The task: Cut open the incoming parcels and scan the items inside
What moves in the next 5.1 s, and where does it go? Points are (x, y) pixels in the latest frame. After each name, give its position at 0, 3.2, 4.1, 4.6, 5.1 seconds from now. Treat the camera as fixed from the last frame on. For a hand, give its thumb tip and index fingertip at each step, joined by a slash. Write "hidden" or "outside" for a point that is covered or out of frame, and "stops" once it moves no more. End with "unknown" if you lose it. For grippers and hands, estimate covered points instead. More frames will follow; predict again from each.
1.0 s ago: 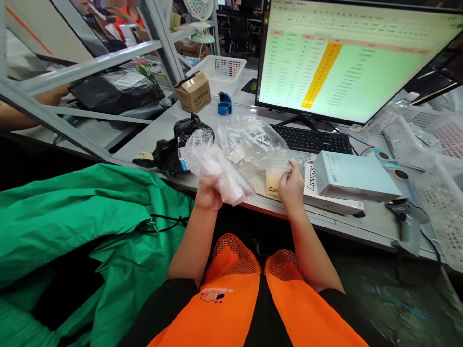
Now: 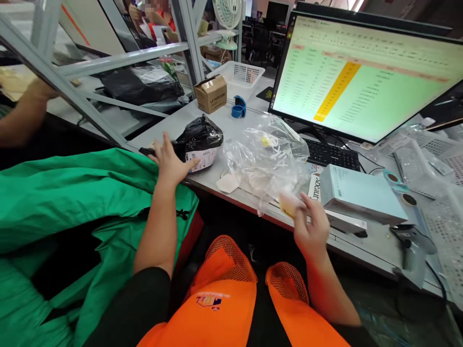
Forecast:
yellow Sbeauty sachet: (291, 205) hidden (276, 166) (272, 148) (275, 179)
pink and pale blue Sbeauty box: (360, 196) (358, 192) (272, 196) (261, 189) (258, 186)
left hand: (198, 163)/(173, 142) (340, 201)/(343, 185) (245, 176)/(242, 157) (241, 165)/(232, 171) unknown

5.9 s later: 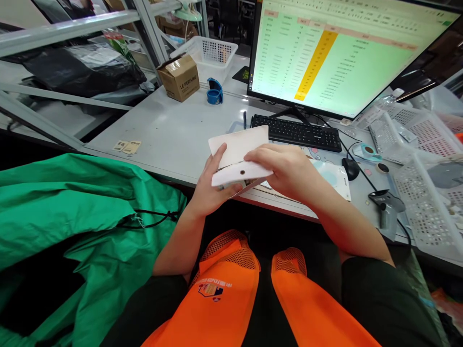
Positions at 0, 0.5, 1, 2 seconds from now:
yellow Sbeauty sachet: (240, 173) (244, 151) (232, 137) (242, 144)
left hand: (243, 187)/(224, 144) (240, 179)/(227, 146) (232, 153)/(223, 165) (239, 156)/(213, 114)
right hand: (260, 162)/(244, 163) (255, 143)/(246, 146) (254, 156)/(251, 157) (254, 147)/(254, 132)

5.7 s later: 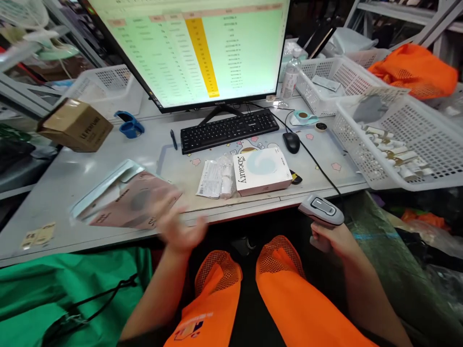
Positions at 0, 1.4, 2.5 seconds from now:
white Sbeauty box: (262, 170) (215, 163) (194, 212)
grey barcode scanner: (322, 214) hidden (322, 162)
left hand: (232, 205)/(230, 188) (213, 176)/(184, 157) (175, 216)/(174, 204)

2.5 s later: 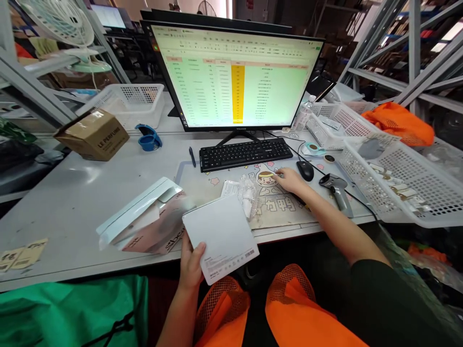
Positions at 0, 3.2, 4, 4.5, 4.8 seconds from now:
grey barcode scanner: (337, 191) (337, 191) (337, 191) (336, 187) (352, 196)
white printed sachet: (233, 192) (233, 192) (238, 200) (238, 203) (237, 204)
small white bottle in clear bag: (248, 200) (248, 200) (263, 208) stops
left hand: (201, 241)/(195, 227) (209, 206)/(203, 201) (239, 202)/(224, 185) (236, 211)/(222, 199) (226, 208)/(222, 204)
right hand: (274, 175)/(274, 173) (341, 245)/(338, 238) (274, 200)/(275, 191) (331, 197)/(343, 200) (338, 203)/(346, 200)

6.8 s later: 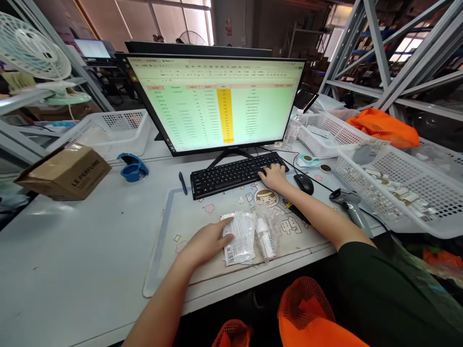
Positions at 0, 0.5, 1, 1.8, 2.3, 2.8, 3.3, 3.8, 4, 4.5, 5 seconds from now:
left hand: (231, 235)/(231, 219) (232, 233)/(231, 221) (232, 232)/(231, 222) (230, 231)/(231, 221) (230, 231)/(232, 221) (229, 227)/(232, 219) (252, 229)/(252, 223) (226, 193)/(217, 183) stops
right hand: (260, 172)/(266, 170) (264, 176)/(267, 171) (267, 172)/(271, 164) (250, 170)/(254, 166) (261, 181)/(263, 174) (262, 179)/(264, 173) (307, 179)/(304, 175) (298, 184)/(300, 173) stops

